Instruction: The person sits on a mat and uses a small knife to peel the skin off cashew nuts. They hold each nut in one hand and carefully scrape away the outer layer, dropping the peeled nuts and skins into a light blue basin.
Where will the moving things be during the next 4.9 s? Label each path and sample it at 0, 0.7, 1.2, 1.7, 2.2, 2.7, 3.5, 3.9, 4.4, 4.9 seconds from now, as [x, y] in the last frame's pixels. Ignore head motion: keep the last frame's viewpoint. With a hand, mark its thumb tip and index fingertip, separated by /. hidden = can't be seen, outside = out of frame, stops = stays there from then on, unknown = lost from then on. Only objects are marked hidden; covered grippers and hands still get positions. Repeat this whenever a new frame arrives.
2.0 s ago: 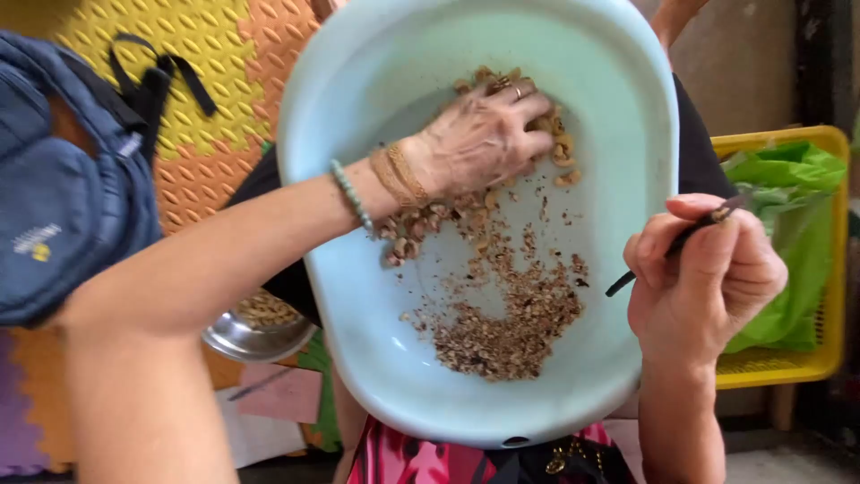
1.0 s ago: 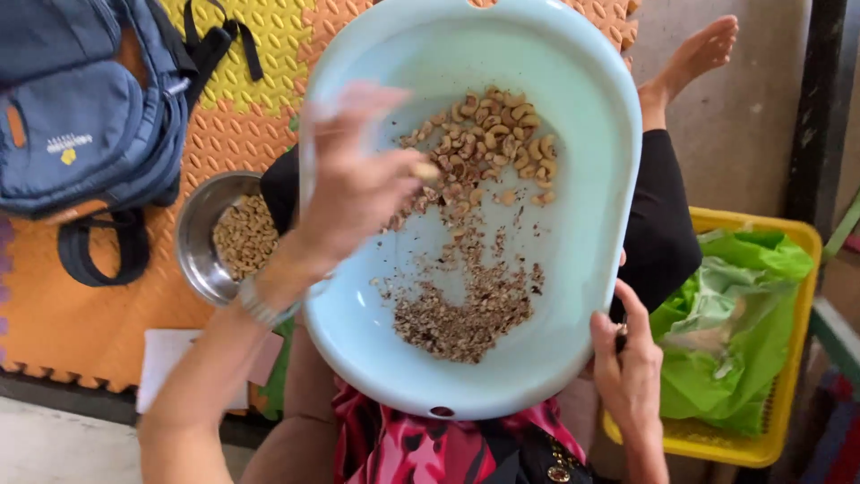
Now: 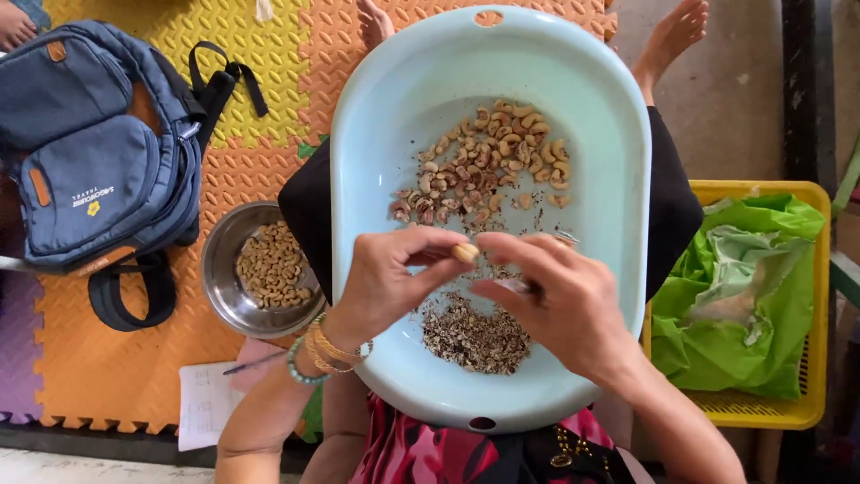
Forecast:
small black-handled knife: [532, 286] [659, 342] [641, 347] [508, 286] [497, 285] [501, 282] [514, 294] stops
cashew nut: [465, 251] [596, 316] [588, 299] [463, 269] [453, 270] [451, 264] [453, 266] [450, 267] [454, 267] [462, 268]
left hand: [469, 267]/[469, 243] [583, 342]/[611, 301] [574, 329]/[598, 289] [459, 301]/[467, 258] [451, 303]/[459, 258] [455, 292]/[458, 250] [458, 292]/[462, 255] [458, 294]/[458, 257] [464, 293]/[461, 256] [464, 297]/[467, 256]
right hand: [481, 291]/[483, 239] [621, 327]/[627, 313] [623, 347]/[633, 302] [506, 301]/[487, 269] [493, 293]/[467, 279] [496, 286]/[473, 284] [495, 288]/[477, 275] [497, 288]/[478, 272] [496, 286]/[478, 268] [502, 287]/[487, 274]

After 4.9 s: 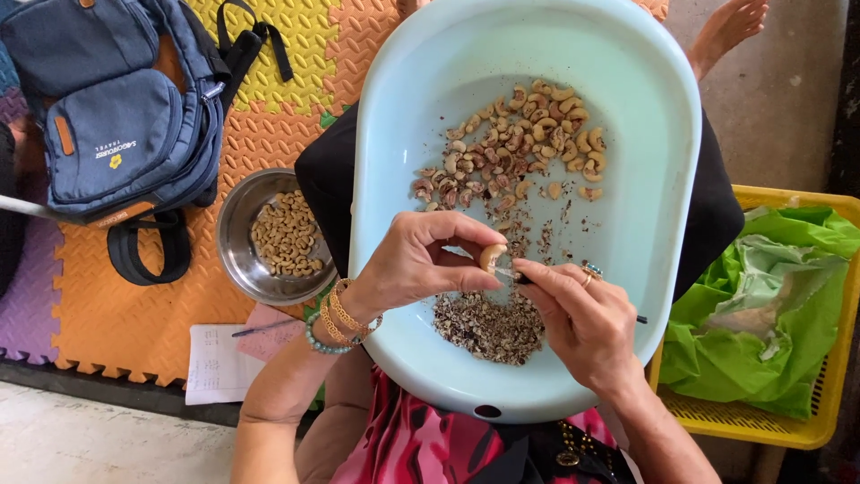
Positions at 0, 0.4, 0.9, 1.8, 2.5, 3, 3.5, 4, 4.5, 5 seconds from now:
cashew nut: [492, 255] [490, 256] [490, 259] [485, 260] [483, 258] [487, 261] [487, 268] [491, 271] [495, 266] [472, 261]
left hand: [493, 287]/[498, 244] [494, 288]/[497, 244] [491, 292]/[492, 248] [487, 292]/[488, 245] [486, 290]/[485, 245] [482, 291]/[490, 246] [479, 295]/[492, 253] [485, 299]/[499, 256] [492, 295]/[502, 251] [481, 293]/[476, 248]

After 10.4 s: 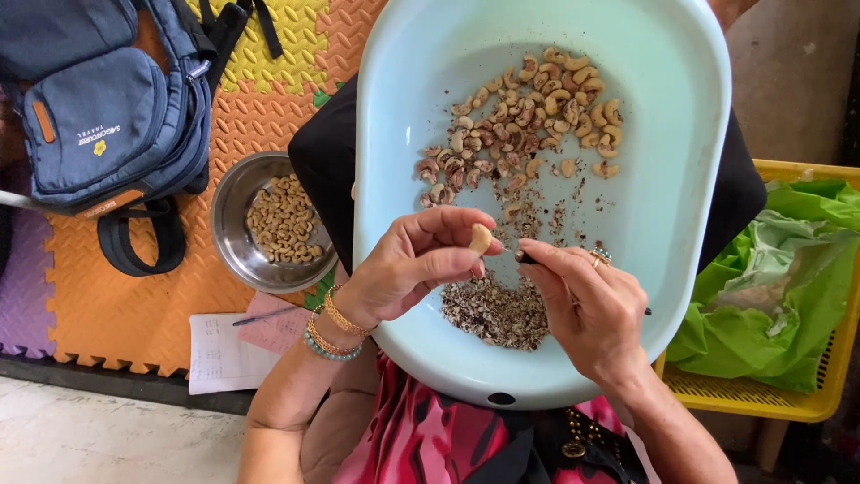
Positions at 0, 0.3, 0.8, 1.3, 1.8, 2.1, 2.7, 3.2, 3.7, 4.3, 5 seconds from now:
small black-handled knife: [543, 266] [541, 267] [602, 243] [620, 231] [599, 230] [583, 247] [572, 257] [572, 257] [567, 254] [562, 251] [563, 245]
cashew nut: [480, 238] [479, 237] [279, 197] hidden hidden hidden hidden hidden hidden hidden hidden
cashew nut: hidden hidden hidden hidden hidden [502, 198] [510, 232] [516, 230] [513, 231] [513, 228] [520, 218]
left hand: [469, 256]/[487, 223] [463, 241]/[487, 215] [268, 204]/[266, 185] [373, 137]/[374, 124] [453, 140]/[468, 114] [494, 203]/[513, 186] [503, 252]/[517, 219] [510, 250]/[523, 216] [503, 250]/[517, 216] [508, 255]/[525, 215] [513, 235]/[534, 204]
right hand: [537, 260]/[526, 247] [536, 262]/[525, 247] [601, 256]/[601, 226] [621, 242]/[622, 215] [600, 242]/[596, 214] [574, 239]/[565, 222] [562, 254]/[552, 236] [566, 252]/[557, 237] [556, 252]/[548, 236] [552, 245]/[543, 232] [553, 238]/[540, 227]

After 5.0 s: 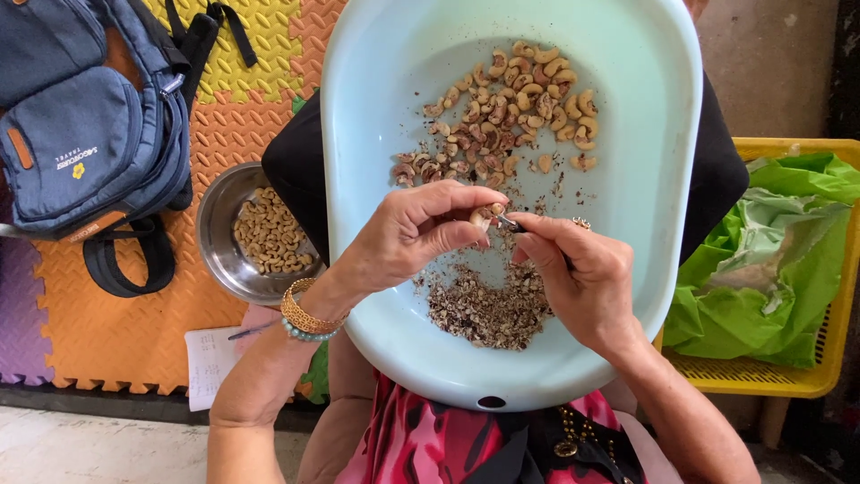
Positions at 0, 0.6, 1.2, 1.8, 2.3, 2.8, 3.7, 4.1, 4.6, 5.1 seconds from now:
small black-handled knife: [533, 238] [529, 232] [534, 248] [539, 249] [539, 252] [546, 247] [541, 248] [540, 250] [532, 251] [537, 261]
cashew nut: [485, 215] [485, 205] [476, 208] [479, 217] [478, 218] [476, 216] [471, 226] [469, 229] [473, 229] [473, 221]
left hand: [479, 232]/[498, 199] [477, 223]/[496, 191] [469, 226]/[485, 194] [467, 235]/[483, 203] [468, 235]/[484, 205] [467, 233]/[483, 203] [458, 232]/[482, 208] [459, 237]/[481, 208] [464, 246]/[481, 209] [461, 240]/[480, 206]
right hand: [523, 232]/[510, 221] [525, 227]/[507, 217] [532, 244]/[516, 226] [523, 242]/[509, 224] [528, 243]/[513, 228] [528, 236]/[510, 218] [540, 243]/[522, 225] [534, 244]/[518, 229] [526, 247]/[511, 239] [532, 250]/[519, 232]

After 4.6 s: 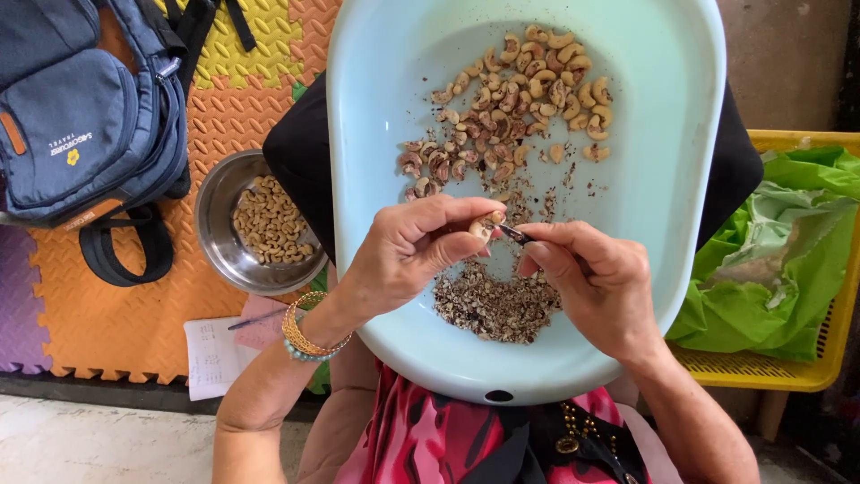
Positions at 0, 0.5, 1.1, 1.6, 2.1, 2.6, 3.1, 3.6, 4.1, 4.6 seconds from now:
small black-handled knife: [544, 247] [550, 259] [550, 247] [540, 253] [554, 252] [559, 258] [545, 266] stops
left hand: [476, 242]/[494, 204] [473, 235]/[493, 200] [470, 235]/[495, 211] [472, 249]/[489, 212] [472, 249]/[487, 221] [472, 247]/[490, 225] [485, 265]/[483, 218] stops
right hand: [538, 244]/[523, 235] [545, 247]/[532, 228] [538, 237]/[524, 221] [535, 250]/[525, 234] [535, 241]/[525, 227] [549, 249]/[527, 235] [524, 257]/[514, 241] [526, 255]/[514, 237] [527, 250]/[514, 234] [524, 247]/[514, 231]

